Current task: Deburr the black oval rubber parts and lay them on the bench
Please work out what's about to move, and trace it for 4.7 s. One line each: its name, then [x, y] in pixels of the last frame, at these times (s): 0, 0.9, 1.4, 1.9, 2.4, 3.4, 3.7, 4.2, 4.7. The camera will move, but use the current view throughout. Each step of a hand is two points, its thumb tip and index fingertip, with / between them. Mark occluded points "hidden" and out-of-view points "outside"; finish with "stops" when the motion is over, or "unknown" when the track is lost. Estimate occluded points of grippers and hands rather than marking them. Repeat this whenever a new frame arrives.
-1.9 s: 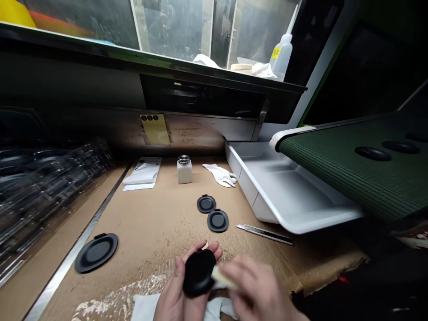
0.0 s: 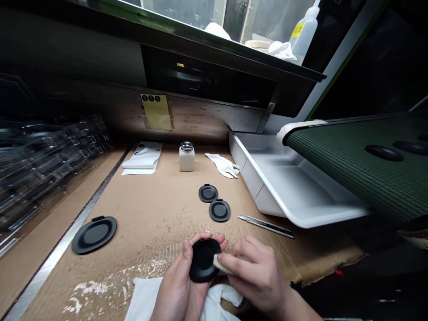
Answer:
black oval rubber part: [205, 259] [206, 259] [202, 265] [206, 262] [202, 264] [204, 259] [205, 258] [198, 267] [206, 260]
cream half-round felt pad: [222, 264] [206, 285] [201, 246] [232, 251] [207, 232] [201, 270] [199, 275] [195, 247] [234, 251]
left hand: [191, 239]/[208, 235] [193, 240]/[210, 234] [187, 239]/[206, 237] [187, 239]/[210, 234] [185, 242]/[204, 233] [183, 241]/[210, 238] stops
right hand: [229, 267]/[216, 258] [216, 289]/[204, 285] [203, 253]/[192, 250] [233, 259]/[221, 252] [213, 241]/[206, 230] [206, 275]/[197, 262] [205, 277]/[197, 261] [202, 262]/[192, 250] [243, 256]/[232, 248]

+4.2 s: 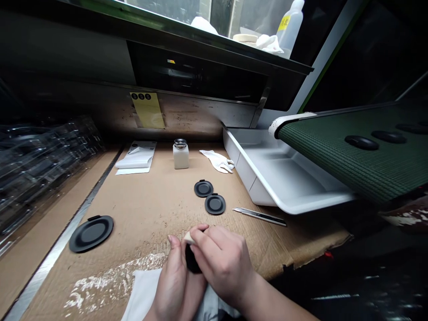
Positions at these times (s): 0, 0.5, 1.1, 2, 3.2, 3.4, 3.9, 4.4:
black oval rubber part: [195, 257] [201, 250] [205, 250] [204, 250] [206, 254] [204, 253] [203, 256] [204, 258]
cream half-round felt pad: [191, 238] [228, 240] [208, 262] [225, 247] [253, 237] [253, 230] [233, 233] [246, 243]
left hand: [179, 234]/[203, 228] [178, 232]/[205, 226] [188, 234]/[209, 230] [187, 232]/[208, 225] [190, 233]/[210, 227] [187, 232]/[210, 226] [178, 236]/[210, 229] [181, 235]/[208, 227]
right hand: [197, 251]/[188, 242] [236, 244]/[226, 238] [216, 271]/[205, 261] [233, 254]/[225, 247] [255, 245]/[248, 239] [259, 233]/[252, 226] [243, 255]/[232, 242] [257, 250]/[246, 243]

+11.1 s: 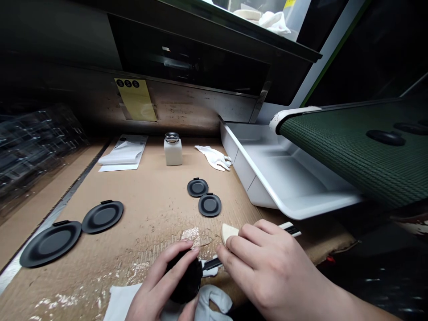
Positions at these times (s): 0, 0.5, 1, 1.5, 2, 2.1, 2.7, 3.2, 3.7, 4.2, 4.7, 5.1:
black oval rubber part: [185, 278] [181, 272] [177, 267] [173, 262] [173, 264] [175, 262] [177, 266] [173, 265] [175, 266] [176, 265] [169, 274] [177, 265]
cream half-round felt pad: [231, 235] [231, 235] [240, 244] [181, 276] [178, 277] [177, 273] [179, 255] [181, 272] [186, 276] [170, 299] [151, 260] [170, 295]
metal utility knife: [253, 248] [253, 229] [262, 223] stops
right hand: [231, 263]/[223, 255] [249, 227]/[245, 226] [243, 248]/[229, 230] [191, 273]/[179, 270] [208, 272]/[194, 260] [201, 281]/[186, 267] [202, 253]/[184, 248] [205, 265]/[189, 260] [209, 273]/[195, 270] [193, 294]/[183, 286] [174, 255]/[162, 250] [196, 278]/[184, 279]

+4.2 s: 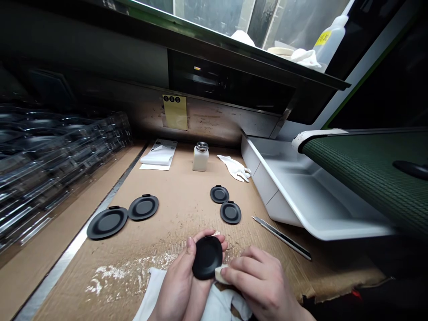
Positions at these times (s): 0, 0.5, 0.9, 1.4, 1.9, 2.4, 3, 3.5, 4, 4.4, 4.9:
black oval rubber part: [207, 257] [203, 263] [208, 258] [200, 266] [204, 259] [203, 257] [206, 256] [206, 255] [208, 255] stops
cream half-round felt pad: [222, 275] [204, 242] [219, 273] [193, 228] [210, 255] [203, 251] [204, 266] [207, 256] [211, 269] [217, 260] [213, 266]
left hand: [194, 235]/[211, 231] [191, 237]/[212, 236] [189, 236]/[213, 233] [193, 236]/[208, 228] [182, 237]/[208, 229] [184, 236]/[210, 231] [182, 235]/[211, 229] [183, 238]/[210, 231] [186, 237]/[211, 231] [190, 237]/[213, 231] [191, 238]/[214, 234]
right hand: [228, 283]/[216, 275] [210, 247]/[199, 240] [228, 271]/[217, 270] [204, 236]/[199, 224] [216, 264]/[209, 251] [213, 263]/[203, 250] [216, 271]/[206, 260] [212, 268]/[207, 255] [223, 276]/[215, 262] [230, 271]/[219, 258] [223, 275]/[214, 265]

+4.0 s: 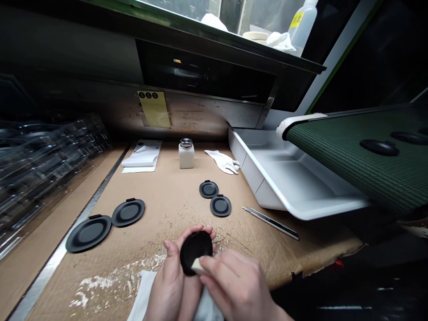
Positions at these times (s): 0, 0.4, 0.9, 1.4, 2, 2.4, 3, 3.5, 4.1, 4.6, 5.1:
black oval rubber part: [196, 252] [198, 253] [198, 253] [198, 252] [201, 254] [199, 256] [198, 256] [199, 259] [197, 261] [189, 217] [143, 231]
cream half-round felt pad: [199, 266] [205, 256] [201, 262] [243, 224] [209, 238] [258, 229] [216, 254] [202, 244] [240, 235] [246, 239] [253, 244]
left hand: [172, 238]/[199, 228] [176, 238]/[200, 229] [178, 238]/[202, 231] [178, 235]/[201, 228] [186, 234]/[205, 226] [177, 235]/[206, 227] [182, 238]/[204, 229] [187, 236]/[205, 229] [179, 238]/[203, 231] [184, 237]/[197, 234] [192, 243]/[190, 244]
right hand: [210, 271]/[202, 258] [218, 264]/[206, 254] [211, 270]/[201, 261] [242, 235]/[237, 223] [221, 247]/[209, 234] [260, 232]/[256, 225] [232, 260]/[219, 256] [213, 249]/[203, 244] [247, 238]/[239, 232] [191, 203]/[193, 207] [189, 168]/[191, 167]

